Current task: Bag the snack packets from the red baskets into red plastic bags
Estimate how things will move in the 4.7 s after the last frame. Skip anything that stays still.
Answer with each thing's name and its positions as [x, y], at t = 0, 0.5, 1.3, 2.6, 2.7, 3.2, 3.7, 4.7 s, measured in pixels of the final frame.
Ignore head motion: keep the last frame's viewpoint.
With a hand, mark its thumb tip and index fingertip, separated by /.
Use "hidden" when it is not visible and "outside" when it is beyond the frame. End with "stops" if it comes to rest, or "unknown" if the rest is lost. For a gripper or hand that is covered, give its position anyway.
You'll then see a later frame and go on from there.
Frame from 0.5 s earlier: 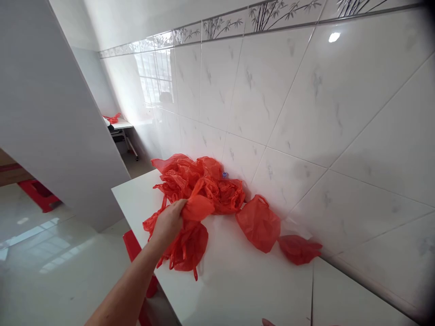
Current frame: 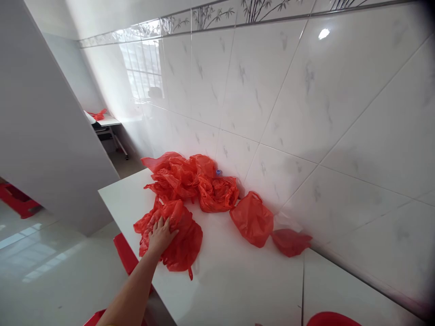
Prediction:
red plastic bag: [173, 216] [176, 215] [182, 213] stops
red plastic bag: [252, 219] [252, 219] [252, 219] [250, 232] [248, 240] [246, 271] [254, 282] [267, 226]
left hand: [177, 228]/[169, 216] [177, 224]/[176, 217] [212, 314]/[227, 277] [245, 264]/[250, 265] [240, 276]/[248, 275] [227, 310]/[238, 298] unknown

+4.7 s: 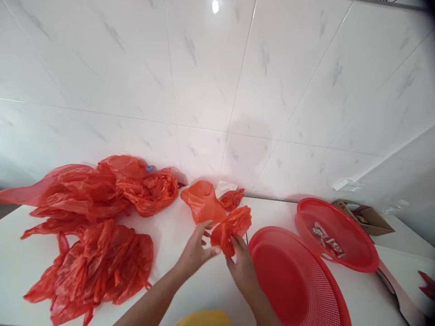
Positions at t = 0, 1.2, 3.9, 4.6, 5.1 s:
red plastic bag: [231, 229] [203, 260] [263, 279] [213, 256] [219, 257]
red plastic basket: [335, 235] [335, 235] [314, 247] [293, 271] [293, 273]
left hand: [219, 246]/[213, 223] [186, 244]/[183, 227] [248, 274]/[245, 279] [219, 251]/[218, 237] [206, 252]/[203, 261]
right hand: [229, 255]/[228, 235] [208, 275]/[206, 256] [388, 265]/[385, 258] [295, 309]/[296, 316] [301, 288]/[304, 278]

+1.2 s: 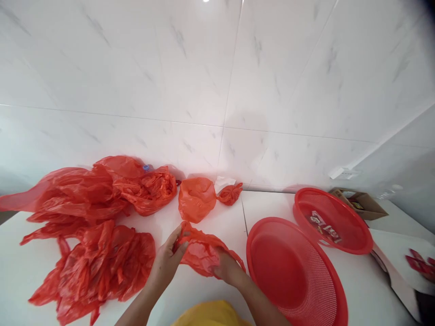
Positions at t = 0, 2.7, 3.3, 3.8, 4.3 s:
red plastic bag: [206, 253] [264, 268] [215, 248] [221, 249] [213, 249]
red plastic basket: [332, 221] [314, 235] [294, 259] stops
left hand: [187, 239]/[184, 222] [250, 263]/[247, 268] [221, 243]/[219, 230] [208, 245]/[205, 254] [197, 247]/[204, 245]
right hand: [211, 266]/[209, 249] [385, 249]/[382, 242] [296, 294]/[297, 300] [302, 274]/[304, 265] unknown

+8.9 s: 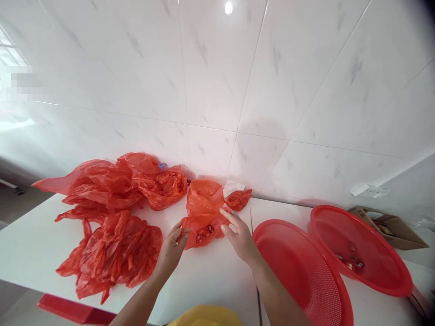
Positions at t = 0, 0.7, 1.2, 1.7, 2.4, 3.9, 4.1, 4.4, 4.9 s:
red plastic bag: [203, 229] [218, 239] [214, 274] [217, 283] [214, 282] [206, 278] [210, 283] [192, 287] [110, 233]
left hand: [187, 235]/[192, 232] [190, 236]/[191, 240] [208, 248]/[206, 251] [214, 268]/[222, 265] [210, 263]/[212, 262] [206, 301]/[210, 267] [203, 294]/[206, 285] [186, 286]/[191, 281] [100, 247]/[92, 232]
right hand: [223, 225]/[221, 210] [249, 226]/[247, 226] [223, 242]/[216, 233] [220, 240]/[218, 257] [221, 257]/[214, 250] [216, 285]/[209, 274] [214, 284]/[210, 283] unknown

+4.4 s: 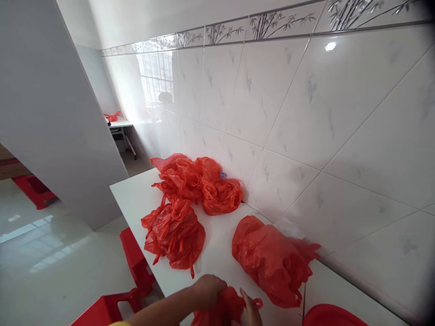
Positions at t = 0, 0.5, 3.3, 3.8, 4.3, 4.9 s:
red plastic bag: hidden hidden hidden [264, 282] [256, 300] [245, 289]
red plastic bag: [221, 310] [180, 211] [181, 208] stops
bundle of red plastic bags: [273, 259] [273, 259] [247, 208] stops
left hand: [218, 304]/[223, 302] [175, 219]/[174, 204] [238, 215]/[234, 212] [242, 296]/[243, 276] [236, 282]/[236, 286] [217, 291]/[214, 258]

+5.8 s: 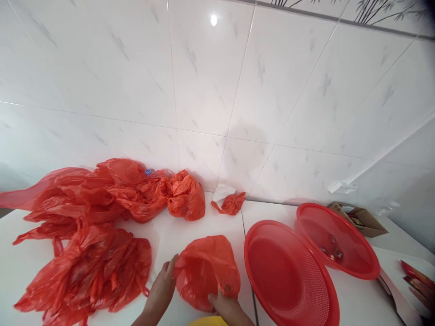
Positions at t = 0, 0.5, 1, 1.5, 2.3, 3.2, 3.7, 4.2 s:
red plastic bag: [207, 271] [212, 268] [209, 264] [209, 250] [200, 242] [209, 254] [215, 260] [208, 259]
red plastic basket: [336, 240] [336, 240] [336, 240] [336, 240] [336, 240] [336, 240] [341, 235] [312, 208]
left hand: [171, 278]/[180, 258] [192, 292]/[199, 269] [191, 274]/[192, 279] [180, 251]/[177, 255] [173, 244]/[168, 252] unknown

